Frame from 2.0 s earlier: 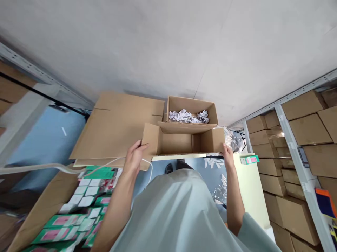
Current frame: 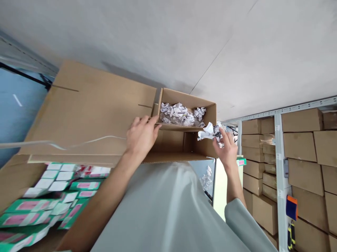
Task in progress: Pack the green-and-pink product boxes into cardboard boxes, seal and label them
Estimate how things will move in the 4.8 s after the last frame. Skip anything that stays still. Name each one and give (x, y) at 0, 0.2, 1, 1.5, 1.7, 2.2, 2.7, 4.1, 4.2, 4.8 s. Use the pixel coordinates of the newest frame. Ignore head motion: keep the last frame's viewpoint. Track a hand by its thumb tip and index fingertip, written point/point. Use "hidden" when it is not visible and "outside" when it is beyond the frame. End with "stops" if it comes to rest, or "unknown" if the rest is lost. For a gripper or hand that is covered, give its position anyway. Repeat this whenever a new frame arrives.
long brown cardboard box: (176, 145) (183, 144) (183, 144) (183, 144) (183, 144) (183, 144) (183, 144) (196, 160) (202, 170) (254, 234)
small crumpled white paper ball: (218, 133) (215, 139) (202, 142) hidden hidden hidden hidden (202, 200) stops
crumpled black-and-white paper: (207, 131) (207, 138) (172, 138) (183, 148) (191, 141) (206, 176) (209, 185) stops
crumpled white printed paper: hidden (202, 155) (160, 146) (167, 157) (149, 153) (168, 158) (161, 157) (195, 162) stops
left hand: (158, 124)/(159, 117) (166, 132)/(170, 114) (176, 144)/(171, 135) (181, 154)/(180, 136) (165, 147)/(162, 136) (170, 148)/(170, 136) (163, 157)/(162, 146) (152, 156)/(147, 145) (161, 159)/(158, 148) (235, 198)/(232, 190)
right hand: (218, 138)/(219, 128) (213, 147)/(214, 134) (202, 145)/(202, 134) (186, 155)/(183, 144) (192, 147)/(191, 137) (167, 171)/(166, 146) (161, 155)/(157, 145) (228, 170)/(224, 173) (233, 184)/(229, 187) outside

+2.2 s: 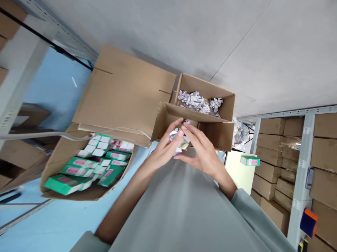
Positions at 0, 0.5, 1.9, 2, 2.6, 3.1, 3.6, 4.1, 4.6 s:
long brown cardboard box: (195, 129) (195, 129) (208, 149) (213, 159) (260, 237) (272, 241) (275, 224) (272, 213) (273, 204)
crumpled black-and-white paper: (214, 168) (216, 178) stops
crumpled white printed paper: (180, 140) (174, 138) (205, 154) stops
left hand: (182, 129)/(184, 120) (175, 138)/(176, 128) (166, 137)/(162, 126) (174, 141)/(172, 131) (243, 195)/(240, 186) (261, 204)/(257, 198) (268, 194)/(265, 189) (267, 176)/(265, 175) (250, 167)/(251, 158)
right hand: (178, 152)/(179, 127) (174, 136)/(171, 126) (239, 165)/(235, 168) (243, 180)/(238, 182) outside outside outside/(261, 250) outside/(275, 251) (278, 232)/(270, 231)

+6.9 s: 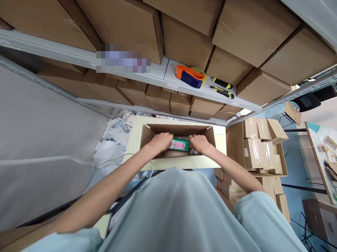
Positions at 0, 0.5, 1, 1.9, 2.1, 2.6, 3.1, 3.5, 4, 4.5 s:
long brown cardboard box: (178, 142) (178, 142) (182, 148) outside outside outside outside outside outside outside
green-and-pink product box: (180, 145) outside stops
left hand: (169, 145)/(171, 143) (169, 150)/(169, 151) (141, 157)/(137, 152) outside unknown
right hand: (190, 145)/(191, 140) (215, 150)/(217, 148) (212, 150)/(213, 155) outside outside outside outside outside unknown

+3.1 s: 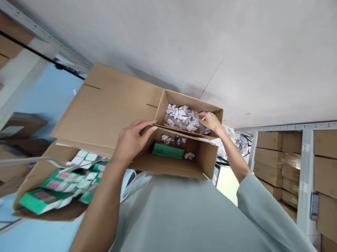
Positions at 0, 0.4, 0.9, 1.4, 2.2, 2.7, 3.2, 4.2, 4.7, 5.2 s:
long brown cardboard box: (176, 154) (175, 156) (173, 157) (171, 156) (171, 156) (172, 157) (171, 157) (171, 167) (196, 212) (222, 232)
crumpled white paper wad: hidden hidden (202, 125) (168, 156) stops
crumpled white paper wad: hidden hidden hidden hidden hidden (205, 130) (195, 194) stops
left hand: (155, 127)/(157, 123) (151, 129)/(154, 126) (151, 130)/(155, 126) (150, 131)/(155, 128) (151, 128)/(154, 126) (151, 131)/(155, 127) (152, 132)/(153, 122) (133, 164)/(138, 158) (176, 190)/(179, 183) unknown
right hand: (198, 120)/(197, 117) (184, 119)/(186, 116) (193, 136)/(194, 138) (167, 158)/(169, 157) (194, 125)/(192, 121) (204, 134)/(209, 126) (194, 163)/(195, 154) (204, 192)/(201, 203) outside outside

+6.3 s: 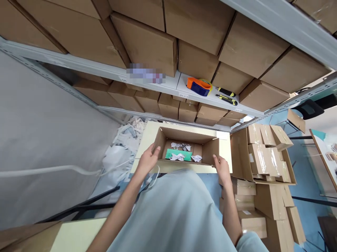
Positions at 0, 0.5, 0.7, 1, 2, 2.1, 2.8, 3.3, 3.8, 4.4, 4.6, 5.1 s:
long brown cardboard box: (185, 147) (185, 154) (183, 153) (184, 148) (184, 150) (184, 150) (184, 150) (184, 149) (184, 151) (185, 150) (181, 147) (181, 147)
left hand: (159, 147)/(159, 143) (155, 160)/(155, 152) (158, 162)/(160, 151) (160, 154)/(164, 159) (167, 144)/(167, 144) (168, 143)/(165, 138) (169, 145)/(165, 134) (166, 145)/(164, 134) (167, 145)/(164, 134) (168, 142)/(173, 128) (182, 121)/(185, 120) (186, 97)/(191, 99)
right hand: (214, 154)/(216, 164) (211, 165)/(212, 161) (207, 163)/(206, 160) (206, 154)/(203, 156) (203, 151)/(203, 145) (205, 150)/(205, 146) (205, 149)/(207, 147) (205, 148)/(207, 146) (205, 151)/(207, 146) (202, 149)/(202, 142) (201, 123)/(200, 118) (197, 92)/(197, 87)

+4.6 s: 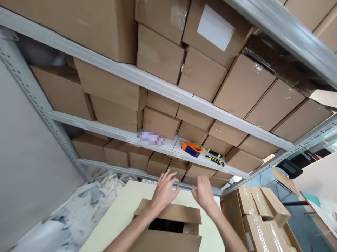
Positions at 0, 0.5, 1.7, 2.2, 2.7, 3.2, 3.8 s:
orange-and-blue tape dispenser: (192, 148) (190, 149) (175, 220) (163, 233) (156, 247) outside outside
left hand: (175, 186)/(178, 184) (184, 162)/(187, 164) (159, 248)/(165, 240) outside outside/(127, 236) outside outside
right hand: (194, 188)/(194, 182) (193, 155)/(193, 151) (168, 236)/(167, 234) outside/(157, 247) outside outside outside

